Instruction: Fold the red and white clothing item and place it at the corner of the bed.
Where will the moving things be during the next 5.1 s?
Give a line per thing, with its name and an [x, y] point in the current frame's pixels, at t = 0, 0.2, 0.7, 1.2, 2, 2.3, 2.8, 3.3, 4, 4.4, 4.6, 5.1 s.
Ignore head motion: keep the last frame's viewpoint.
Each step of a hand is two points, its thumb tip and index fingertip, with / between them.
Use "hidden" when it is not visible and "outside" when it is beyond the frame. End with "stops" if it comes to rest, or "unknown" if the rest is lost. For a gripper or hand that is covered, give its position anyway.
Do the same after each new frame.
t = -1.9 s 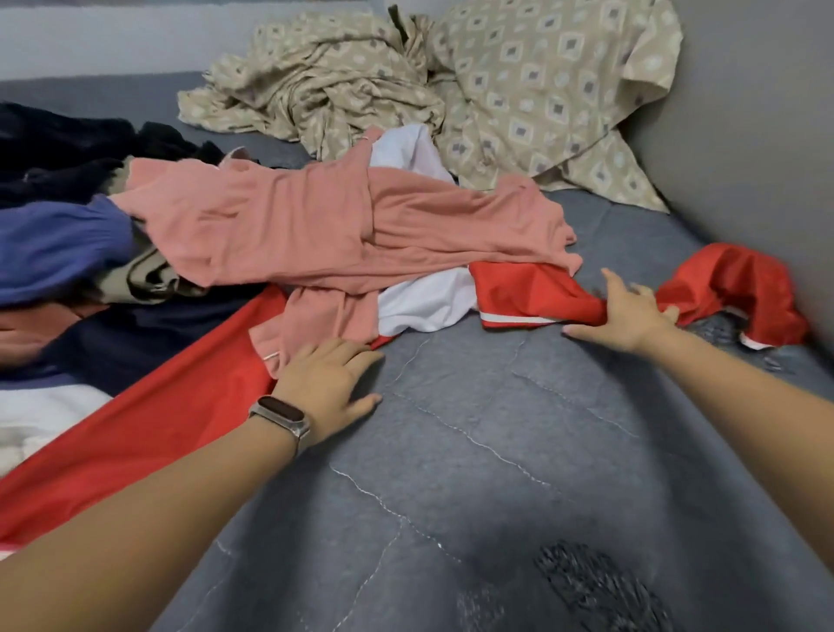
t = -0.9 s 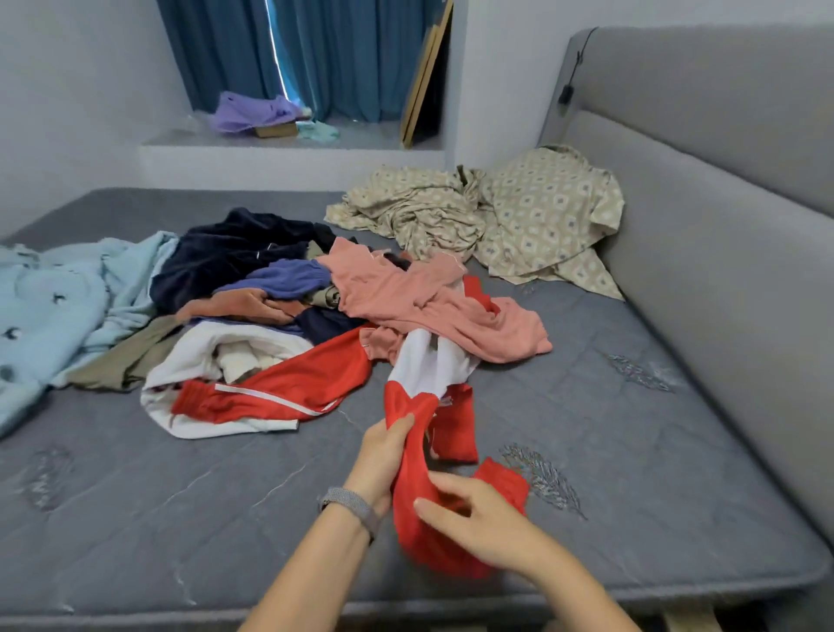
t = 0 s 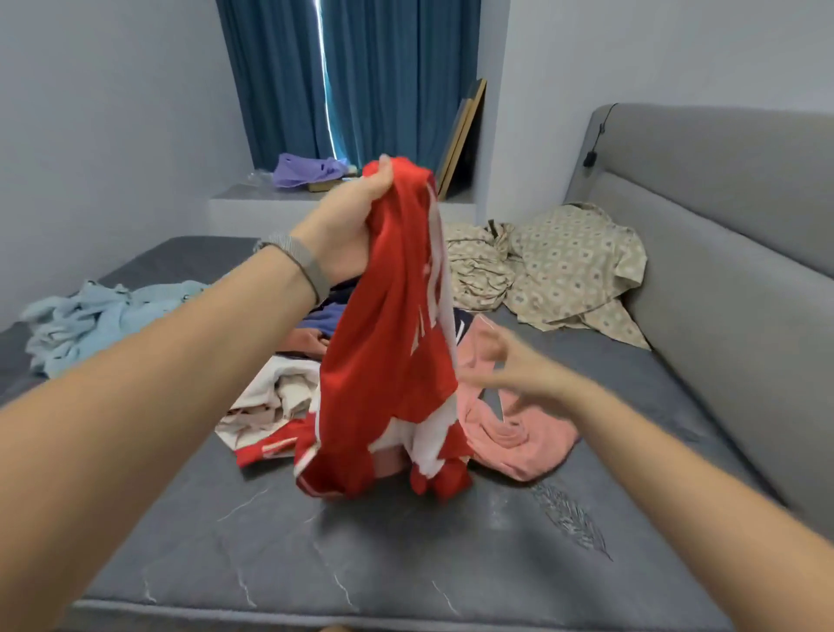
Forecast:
red and white jacket: [388, 352] [389, 300] [391, 409] [407, 482] [404, 490] [410, 476] [414, 462] [411, 456] [427, 407] [430, 380] [426, 410] [410, 412]
pink long-sleeved top: [508, 424] [508, 424] [508, 424] [508, 424] [509, 362] [498, 361] [506, 355] [525, 352] stops
left hand: [394, 159]/[423, 191] [359, 62]/[413, 124] [256, 310]/[268, 297] [369, 437]/[332, 400] [396, 472]/[377, 438] [404, 456]/[377, 428] [404, 420]/[396, 418] [386, 441]/[377, 425] [342, 417]/[334, 409] [290, 300]/[301, 285] [304, 358]/[322, 348] [383, 324]/[396, 321]
right hand: [457, 370]/[471, 327] [397, 354]/[419, 334] [463, 351]/[463, 352] [487, 422]/[500, 407] [551, 336]/[558, 330] [482, 417]/[485, 403] [509, 354]/[532, 336] [498, 480]/[475, 458] [576, 348]/[564, 356] [622, 318]/[613, 325] [604, 358]/[597, 367] [466, 410]/[470, 339]

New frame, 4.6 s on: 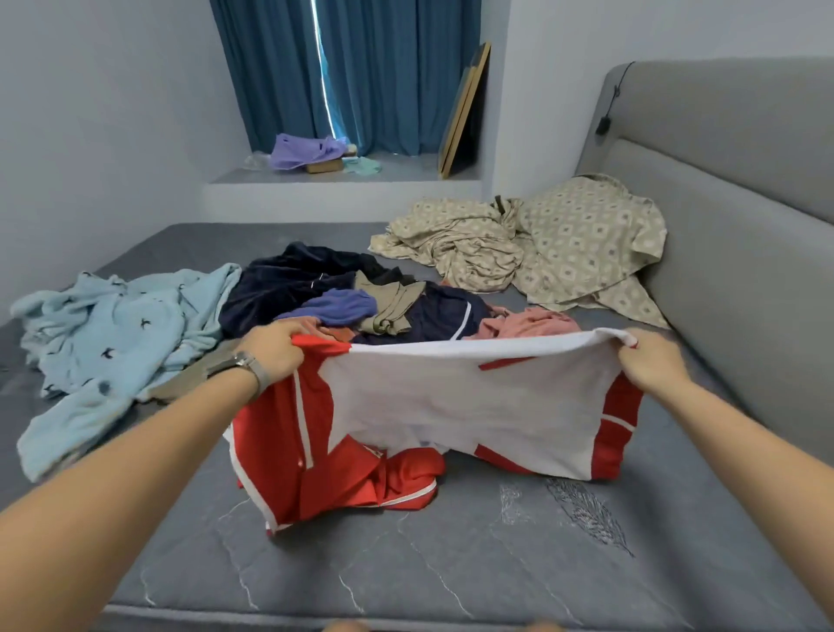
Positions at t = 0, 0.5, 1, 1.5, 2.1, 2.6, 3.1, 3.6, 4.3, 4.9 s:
red and white jacket: [430, 404] [412, 407] [456, 437] [488, 373] [390, 447] [386, 439] [418, 448] [421, 401] [418, 438] [410, 443]
left hand: [295, 350]/[315, 338] [379, 312]/[393, 308] [401, 574]/[370, 527] [360, 380]/[388, 389] [411, 276]/[416, 293] [313, 274]/[332, 277] [298, 371]/[304, 383] [367, 307]/[348, 284] [380, 446]/[371, 422] [451, 553]/[454, 501]
right hand: [627, 342]/[618, 352] [473, 404]/[476, 326] [470, 356]/[458, 365] [561, 299]/[538, 296] [436, 449]/[446, 382] [471, 354]/[458, 355] [523, 330]/[523, 345] [484, 304]/[490, 292] [507, 424]/[509, 398] [502, 468]/[508, 434]

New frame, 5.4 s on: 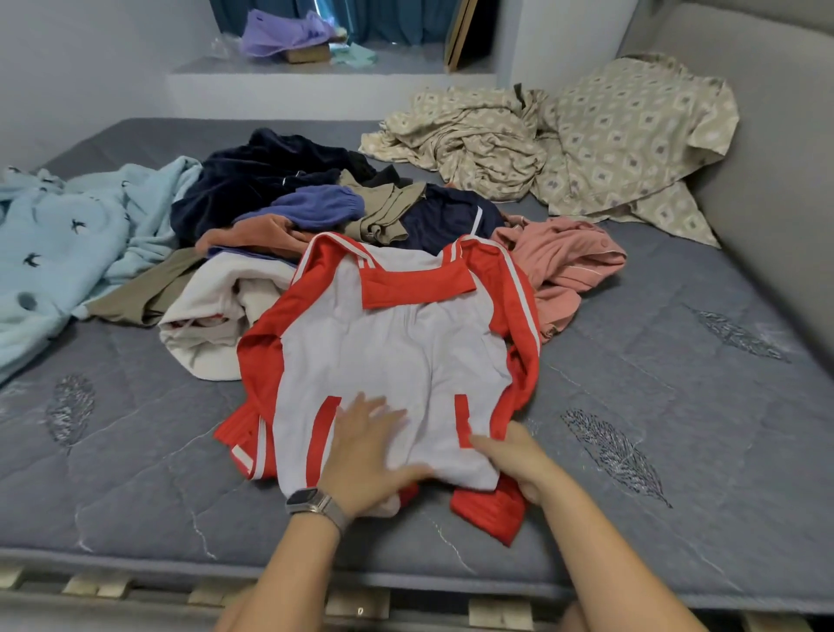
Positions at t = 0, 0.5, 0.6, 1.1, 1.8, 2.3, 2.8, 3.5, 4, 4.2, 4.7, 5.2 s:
red and white jacket: [397, 365] [393, 376] [392, 380] [395, 390] [415, 440] [405, 433] [397, 424] [406, 434] [411, 440] [412, 432] [411, 403] [410, 406]
left hand: [432, 460]/[403, 411] [379, 487]/[369, 465] [366, 472]/[369, 452] [311, 445]/[312, 420] [334, 492]/[336, 465] [440, 474]/[438, 502] [417, 480]/[440, 463] [490, 588]/[474, 555] [446, 496]/[432, 493] [472, 471]/[453, 433] [432, 426]/[430, 389] [440, 433]/[438, 398]
right hand: [468, 442]/[465, 424] [468, 467]/[478, 431] [480, 440]/[486, 425] [465, 454]/[496, 409] [587, 477]/[594, 487] [397, 575]/[433, 570] [449, 381]/[452, 390] [490, 409]/[483, 407] [515, 438]/[548, 416] [508, 400]/[533, 375] [492, 312]/[497, 297] [448, 350]/[459, 321]

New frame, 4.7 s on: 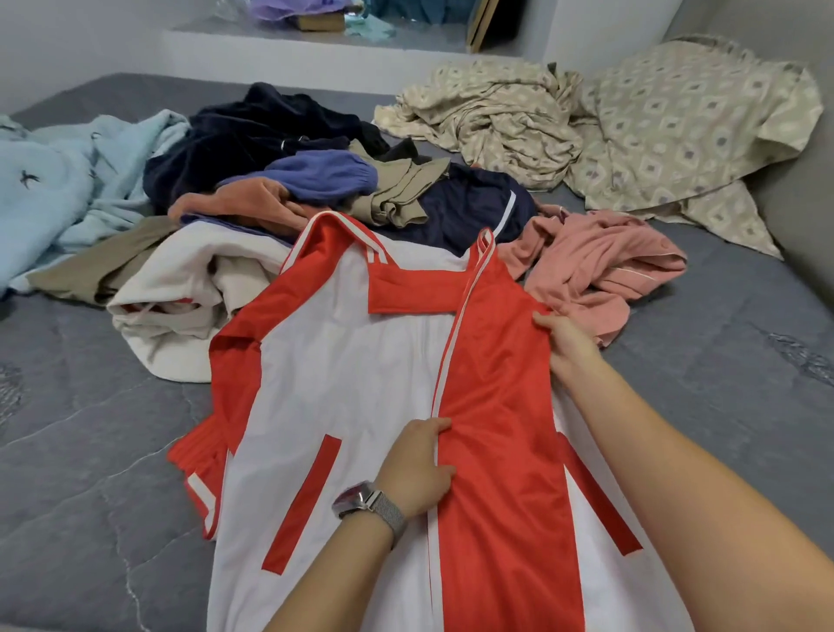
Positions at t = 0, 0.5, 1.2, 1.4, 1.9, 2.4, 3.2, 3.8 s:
red and white jacket: [424, 424] [423, 429] [420, 445] [410, 453] [327, 472] [378, 387] [417, 419] [438, 440]
left hand: [451, 457]/[449, 408] [460, 468]/[458, 421] [227, 466]/[206, 487] [67, 418]/[83, 406] [212, 418]/[235, 352] [289, 480]/[322, 478] [339, 549]/[368, 559] [303, 413]/[300, 414]
right hand: [527, 317]/[535, 299] [475, 362]/[488, 325] [383, 465]/[392, 403] [365, 458]/[369, 417] [246, 310]/[265, 311] [276, 283]/[289, 218] [399, 239]/[388, 251] [393, 388]/[396, 391]

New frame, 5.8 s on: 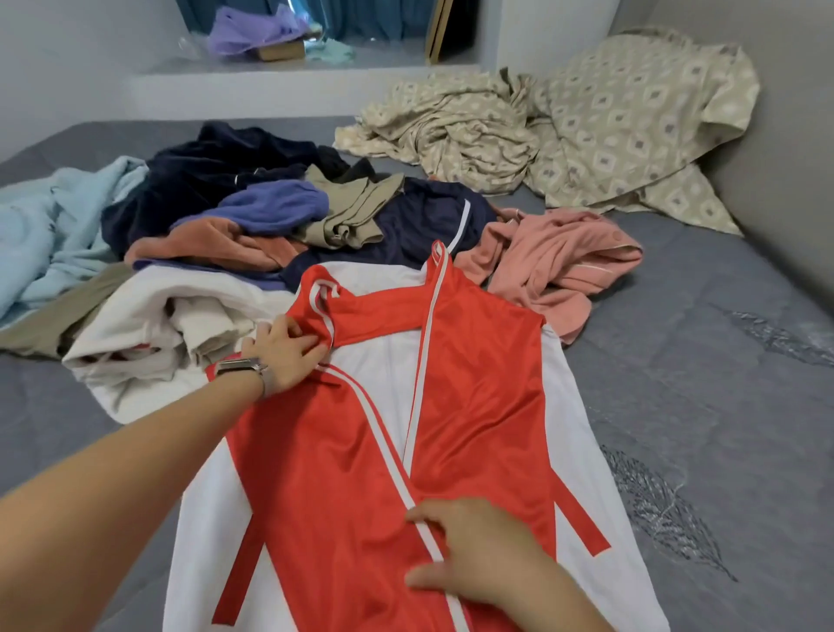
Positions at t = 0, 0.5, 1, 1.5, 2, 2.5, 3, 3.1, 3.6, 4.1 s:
red and white jacket: [397, 456] [403, 476] [396, 366] [394, 427] [390, 458] [392, 461] [388, 475] [388, 475] [395, 473] [395, 453]
left hand: [327, 342]/[321, 336] [319, 363]/[295, 360] [287, 222]/[276, 223] [232, 405]/[262, 395] [213, 509]/[278, 481] [207, 536]/[276, 525] [319, 520]/[348, 459] [388, 529]/[383, 462] [279, 448]/[219, 435] [290, 409]/[299, 415]
right hand: [398, 562]/[396, 491] [466, 353]/[485, 288] [470, 223]/[479, 207] [537, 372]/[523, 363] [560, 488]/[500, 454] [575, 521]/[502, 486] [448, 516]/[428, 449] [406, 555]/[405, 480] [512, 443]/[566, 408] [506, 408]/[514, 400]

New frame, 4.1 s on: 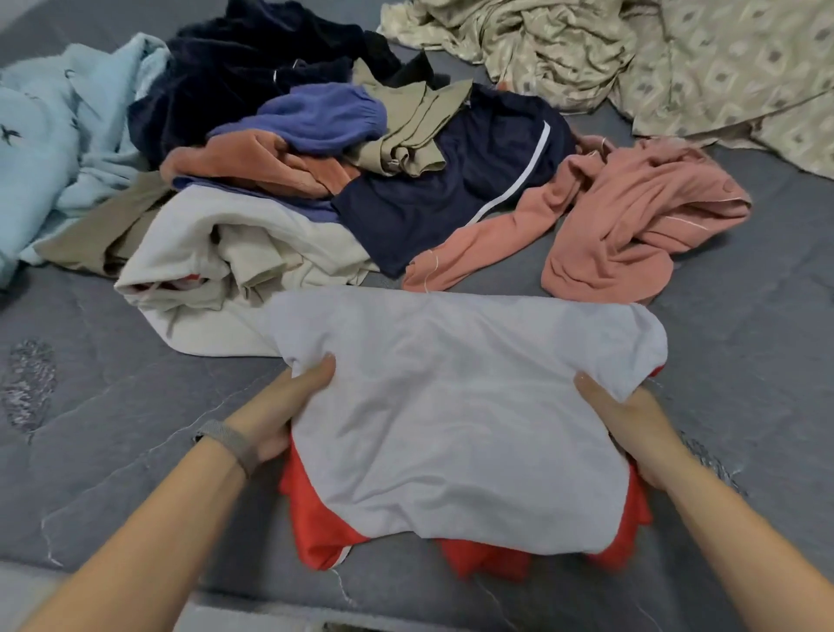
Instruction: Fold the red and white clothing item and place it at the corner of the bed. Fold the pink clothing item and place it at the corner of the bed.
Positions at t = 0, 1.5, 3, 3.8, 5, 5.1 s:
red and white jacket: [463, 417] hidden outside outside hidden hidden
right hand: [574, 375]/[578, 363] outside outside outside outside outside

